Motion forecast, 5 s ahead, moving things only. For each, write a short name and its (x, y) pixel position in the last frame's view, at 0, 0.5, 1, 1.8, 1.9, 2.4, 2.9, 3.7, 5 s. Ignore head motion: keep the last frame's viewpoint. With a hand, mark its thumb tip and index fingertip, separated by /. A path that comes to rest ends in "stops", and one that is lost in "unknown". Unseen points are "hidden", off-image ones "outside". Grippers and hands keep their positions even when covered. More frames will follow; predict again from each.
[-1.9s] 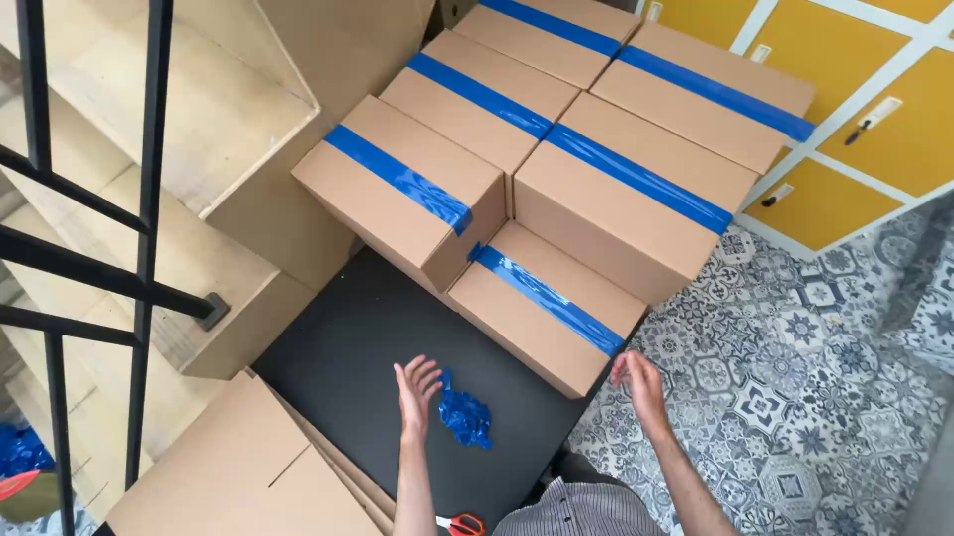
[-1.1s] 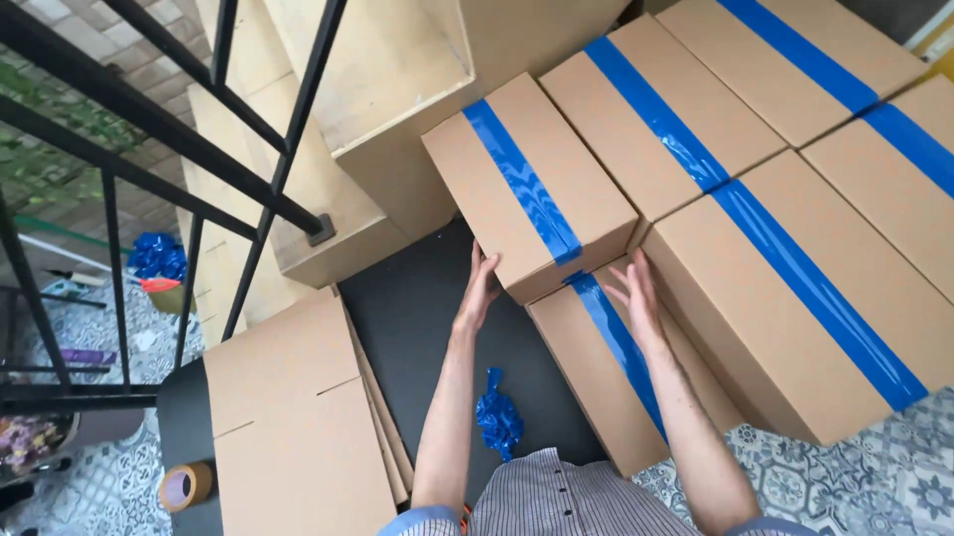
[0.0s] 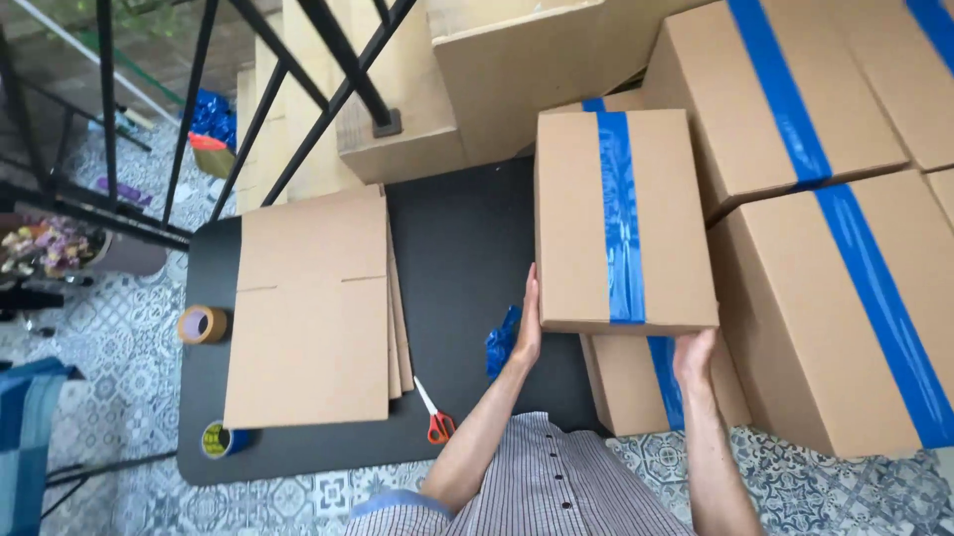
cardboard box with blue tape: (622, 220) (505, 262) (338, 320) (315, 321) (306, 325) (277, 331) (232, 337) (218, 315) (211, 319)
strip of blue tape: hidden hidden hidden hidden hidden hidden (241, 389) (232, 357) (226, 363)
left hand: (533, 281)/(534, 264) (428, 348)/(432, 322) (264, 398)/(277, 377) (258, 373)/(286, 367) (242, 368)/(280, 367) (215, 362)/(251, 355) (146, 378)/(183, 357) (153, 370)/(173, 341) (177, 375)/(182, 347)
right hand: (718, 301)/(708, 279) (623, 331)/(610, 307) (446, 367)/(438, 355) (381, 362)/(387, 353) (365, 349)/(374, 344) (335, 348)/(355, 349) (318, 359)/(324, 330) (302, 343)/(318, 322) (241, 358)/(244, 342)

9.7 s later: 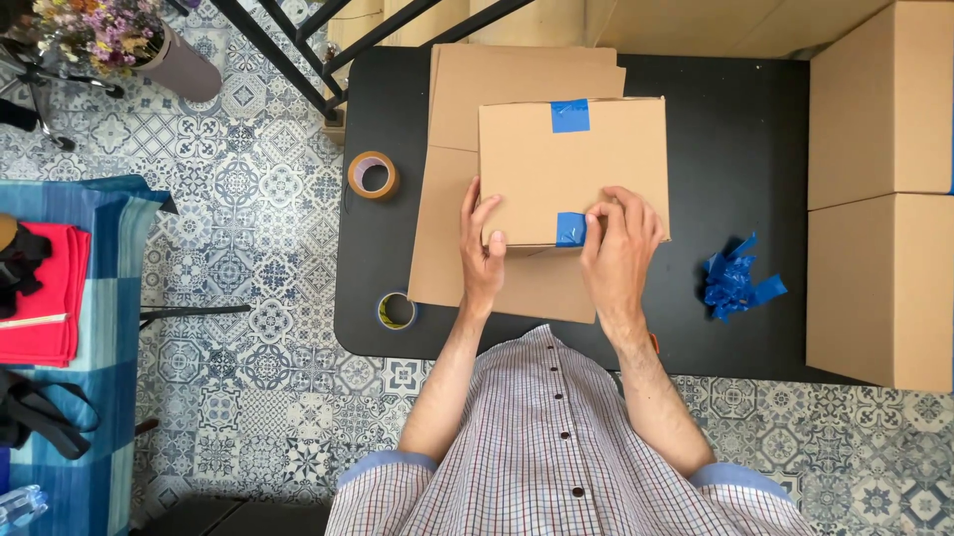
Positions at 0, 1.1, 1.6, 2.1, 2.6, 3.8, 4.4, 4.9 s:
cardboard box with blue tape: (572, 171) (573, 166) (576, 169) (578, 170) (578, 170) (584, 163) (587, 157) (588, 138)
strip of blue tape: (571, 229) (576, 251) (573, 262) (577, 266) (572, 269) (592, 256) (594, 253) (602, 223)
left hand: (501, 233)/(499, 198) (500, 232)/(496, 190) (541, 246)/(499, 194) (543, 246)/(502, 196) (544, 244)/(503, 196) (541, 244)/(485, 182) (570, 242)/(575, 226) (546, 218)/(486, 158)
right hand: (590, 217)/(592, 219) (596, 262)/(595, 263) (590, 276)/(588, 280) (593, 283)/(590, 289) (589, 285)/(587, 290) (605, 272)/(615, 270) (606, 241)/(611, 261) (623, 214)/(627, 225)

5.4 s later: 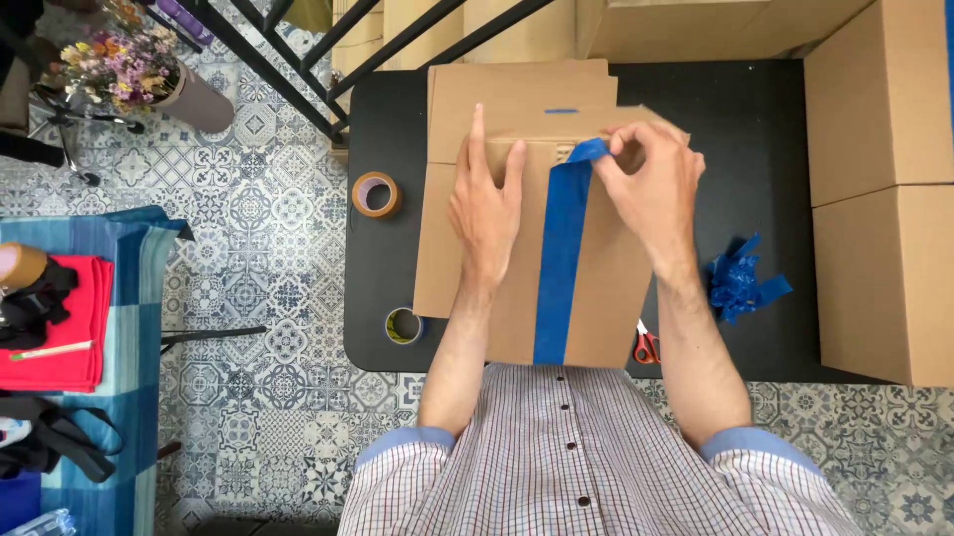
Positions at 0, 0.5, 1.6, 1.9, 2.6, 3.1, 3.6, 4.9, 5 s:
cardboard box with blue tape: (569, 238) (551, 236) stops
strip of blue tape: (560, 253) (547, 242) (547, 248) (546, 254) (543, 265) stops
left hand: (522, 143)/(482, 108) (527, 190)/(518, 164) (526, 190)/(517, 165) (524, 192)/(515, 166) (525, 197)/(526, 182) (545, 211)/(553, 208) (551, 215)/(556, 209) (534, 210)/(553, 199) (526, 212)/(555, 193)
right hand: (596, 156)/(609, 160) (565, 157)/(568, 154) (570, 174)/(575, 174) (570, 175)/(575, 187) (590, 216)/(597, 232) (608, 218)/(621, 224) (591, 202)/(615, 192) (584, 214)/(613, 216) (585, 213)/(606, 228)

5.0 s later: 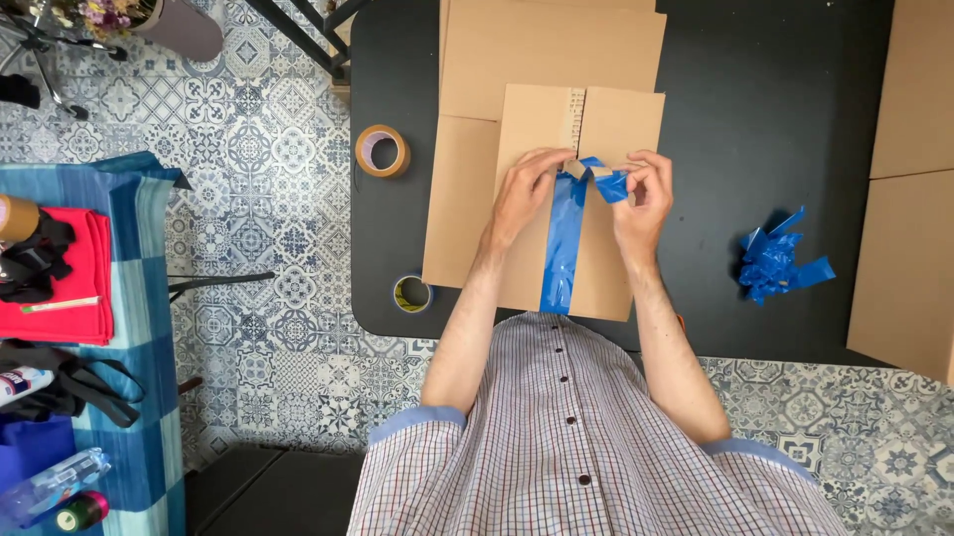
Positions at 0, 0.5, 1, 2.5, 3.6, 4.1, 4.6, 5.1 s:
cardboard box with blue tape: (574, 201) (568, 200) (570, 196) (574, 189) (568, 189) (567, 188) stops
strip of blue tape: (565, 235) (558, 238) (561, 254) (556, 275) (558, 326) (572, 338) (582, 345) (744, 303)
left hand: (544, 171)/(577, 152) (546, 159)/(562, 141) (547, 160)/(561, 141) (593, 184)/(560, 129) (590, 177)/(558, 123) stops
right hand: (610, 175)/(632, 194) (594, 200)/(613, 185) (597, 265)/(622, 258) (574, 275)/(578, 273) (574, 359)/(578, 357) (597, 375)/(602, 377) (614, 390)/(618, 380) (752, 316)/(746, 308)

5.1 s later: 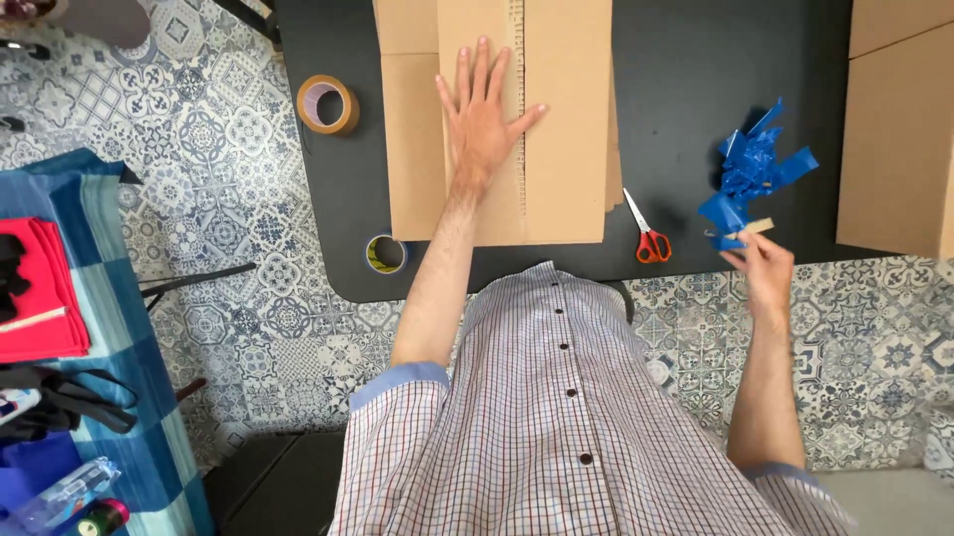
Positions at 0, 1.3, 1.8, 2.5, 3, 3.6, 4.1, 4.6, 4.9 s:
cardboard box with blue tape: (525, 113) (524, 126) (523, 120) (524, 123) (522, 82) (528, 66) (532, 104) (543, 75) (538, 80)
strip of blue tape: (730, 220) (764, 185) (779, 204) stops
crumpled wad of blue tape: (751, 161) (762, 151) (735, 188) stops
left hand: (546, 106)/(505, 47) (532, 111)/(521, 82) (524, 114)/(518, 102) (476, 223)/(441, 186) (470, 194)/(436, 164) (458, 183)/(442, 174) (450, 167)/(401, 115) (463, 119)/(441, 59) (462, 125)/(437, 65)
right hand: (740, 233)/(733, 226) (776, 210)/(775, 194) (824, 178)/(810, 169) (553, 220)/(604, 171) (591, 193)/(612, 133) (569, 191)/(598, 125) (642, 156)/(666, 66) (571, 146)/(578, 116) (553, 154)/(562, 127)

